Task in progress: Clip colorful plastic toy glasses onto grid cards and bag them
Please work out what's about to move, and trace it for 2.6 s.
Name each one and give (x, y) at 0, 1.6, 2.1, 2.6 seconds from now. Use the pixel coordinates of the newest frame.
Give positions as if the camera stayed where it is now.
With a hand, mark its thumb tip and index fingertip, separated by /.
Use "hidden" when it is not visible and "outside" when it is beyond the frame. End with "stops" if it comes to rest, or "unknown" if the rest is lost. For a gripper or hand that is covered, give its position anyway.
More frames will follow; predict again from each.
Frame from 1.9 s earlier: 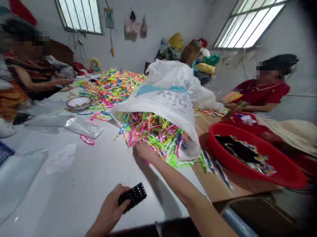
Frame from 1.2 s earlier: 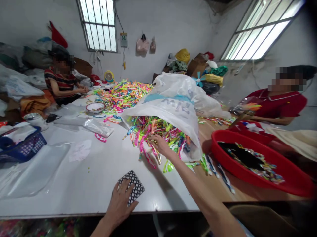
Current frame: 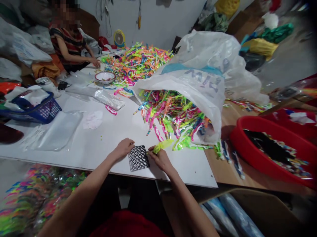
yellow-green toy glasses: (162, 145) hidden (120, 145) (114, 140)
pink toy glasses: (158, 132) (158, 132) (150, 142) (121, 148)
right hand: (149, 151)/(148, 150) (149, 127)/(149, 124) (142, 148)/(141, 149) (130, 154)/(129, 154)

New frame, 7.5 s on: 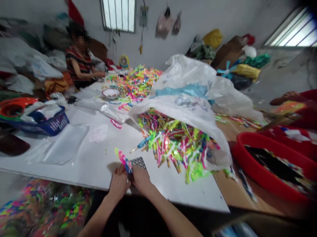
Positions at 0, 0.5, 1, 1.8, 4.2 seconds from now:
black plastic grid card: (138, 166) (136, 172) (134, 179) (133, 167) (135, 173)
yellow-green toy glasses: (117, 152) (114, 156) (111, 160) (110, 151) (112, 151)
pink toy glasses: (122, 159) (119, 163) (116, 167) (114, 156) (116, 156)
blue toy glasses: (128, 166) (124, 172) (119, 177) (117, 164) (117, 167)
blue toy glasses: (144, 142) (142, 151) (140, 160) (122, 171) (118, 179)
right hand: (136, 179)/(134, 176) (135, 157)/(130, 157) (148, 170)/(146, 165) (133, 179)/(130, 178) (145, 157)/(146, 155)

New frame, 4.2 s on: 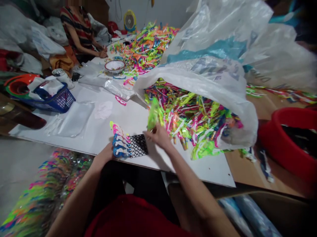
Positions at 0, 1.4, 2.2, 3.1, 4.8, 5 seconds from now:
blue toy glasses: (115, 140) (119, 146) hidden hidden hidden hidden
blue toy glasses: (118, 151) (122, 157) stops
lime green toy glasses: (153, 115) (126, 134) hidden hidden hidden hidden
orange toy glasses: hidden (151, 108) (132, 135) (127, 140) hidden hidden
yellow-green toy glasses: hidden hidden hidden (150, 145) (130, 141) (130, 141)
pink toy glasses: hidden hidden hidden hidden (144, 147) (158, 138)
left hand: (123, 145)/(124, 141) (124, 121)/(125, 119) (132, 121)/(129, 119) (125, 120)/(127, 121) (130, 130)/(131, 120) (125, 130)/(129, 120)
right hand: (146, 132)/(148, 130) (150, 118)/(149, 115) (134, 141)/(132, 140) (143, 147)/(141, 143) (155, 135)/(152, 134) (147, 144)/(145, 141)

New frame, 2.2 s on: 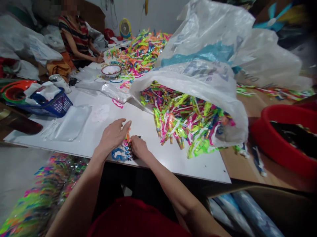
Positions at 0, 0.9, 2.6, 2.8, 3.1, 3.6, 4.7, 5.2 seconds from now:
orange toy glasses: (128, 136) (123, 141) hidden hidden hidden hidden hidden hidden
yellow-green toy glasses: hidden (144, 144) (125, 141) (125, 141) (125, 141) hidden hidden hidden
pink toy glasses: hidden hidden (140, 146) (152, 137) (138, 145) (124, 143) hidden hidden
pink toy glasses: hidden hidden hidden hidden hidden hidden (147, 133) (144, 149)
left hand: (127, 122)/(124, 120) (120, 121)/(123, 123) (125, 130)/(126, 121) (120, 131)/(124, 121) (123, 130)/(125, 121) (121, 127)/(123, 120) (124, 125)/(117, 117) (122, 125)/(118, 119)
right hand: (131, 142)/(129, 141) (139, 148)/(137, 143) (150, 135)/(147, 134) (143, 144)/(141, 142) (134, 149)/(132, 147) (165, 137)/(165, 132) (152, 127)/(148, 125) (135, 154)/(135, 152)

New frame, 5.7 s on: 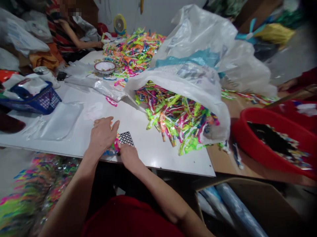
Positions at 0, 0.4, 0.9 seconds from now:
lime green toy glasses: hidden (150, 113) (142, 137)
right hand: (125, 151)/(123, 151) (155, 122)/(150, 122) (150, 131)/(147, 131)

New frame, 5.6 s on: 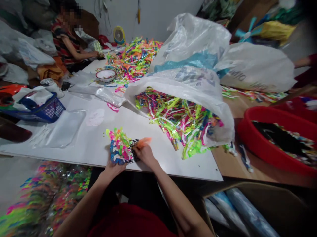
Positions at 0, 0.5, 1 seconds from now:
orange toy glasses: (143, 142) (135, 143) (127, 144)
right hand: (136, 148)/(135, 148) (174, 127)/(170, 124) (139, 148)/(137, 147)

